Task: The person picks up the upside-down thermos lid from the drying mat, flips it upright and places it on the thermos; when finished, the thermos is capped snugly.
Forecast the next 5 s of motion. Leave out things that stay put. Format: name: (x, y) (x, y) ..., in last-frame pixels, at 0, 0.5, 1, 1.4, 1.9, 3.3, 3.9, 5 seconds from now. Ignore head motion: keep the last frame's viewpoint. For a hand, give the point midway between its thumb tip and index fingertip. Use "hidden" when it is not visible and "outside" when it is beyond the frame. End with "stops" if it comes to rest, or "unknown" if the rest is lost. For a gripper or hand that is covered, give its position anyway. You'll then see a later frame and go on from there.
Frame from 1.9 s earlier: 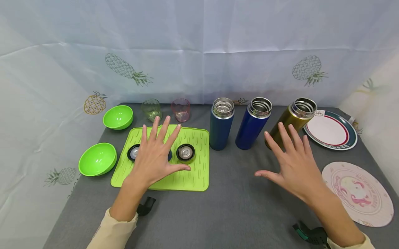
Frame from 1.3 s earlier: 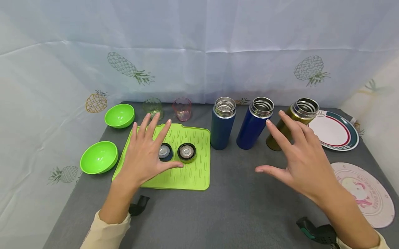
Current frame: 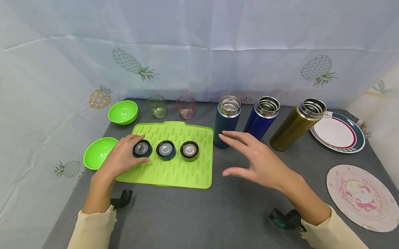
blue thermos lid with black top: (142, 149) (143, 149) (145, 149) (146, 149) (146, 146) (199, 149) (206, 149) (207, 143)
left hand: (144, 149) (143, 149) (144, 150) (145, 149) (146, 147) (199, 151) (207, 153) (205, 148)
right hand: (222, 157) (221, 156) (221, 157) (221, 157) (221, 157) (215, 153) (210, 154) (215, 145)

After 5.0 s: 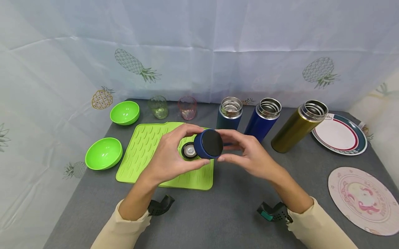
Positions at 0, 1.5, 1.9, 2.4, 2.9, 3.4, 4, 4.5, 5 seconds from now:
blue thermos lid with black top: (209, 144) (207, 139) (202, 137) (200, 137) (199, 137) (196, 133) (197, 122) (207, 117) (211, 118)
teal thermos bottle: (228, 124) (228, 124) (228, 124) (228, 124) (226, 125) (224, 126) (221, 131) stops
left hand: (206, 149) (204, 146) (198, 144) (196, 144) (195, 143) (192, 139) (193, 127) (204, 122) (209, 123)
right hand: (217, 146) (221, 138) (234, 123) (235, 115) (232, 113) (227, 117) (221, 123) (219, 125) (217, 127)

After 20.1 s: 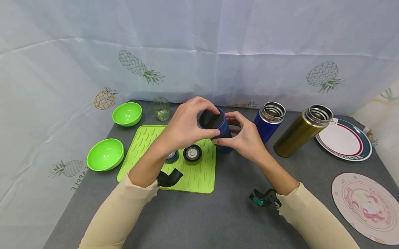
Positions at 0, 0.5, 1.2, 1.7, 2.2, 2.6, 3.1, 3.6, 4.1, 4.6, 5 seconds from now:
blue thermos lid with black top: (213, 120) (213, 120) (213, 120) (214, 120) (214, 122) (214, 122) (216, 120) (216, 121) (217, 120) (226, 114) (230, 110)
left hand: (219, 124) (215, 128) (218, 124) (219, 125) (218, 128) (216, 129) (219, 125) (219, 125) (221, 124) (231, 117) (237, 112)
right hand: (218, 128) (219, 128) (218, 129) (218, 129) (218, 130) (218, 130) (220, 129) (219, 129) (221, 128) (228, 123) (233, 120)

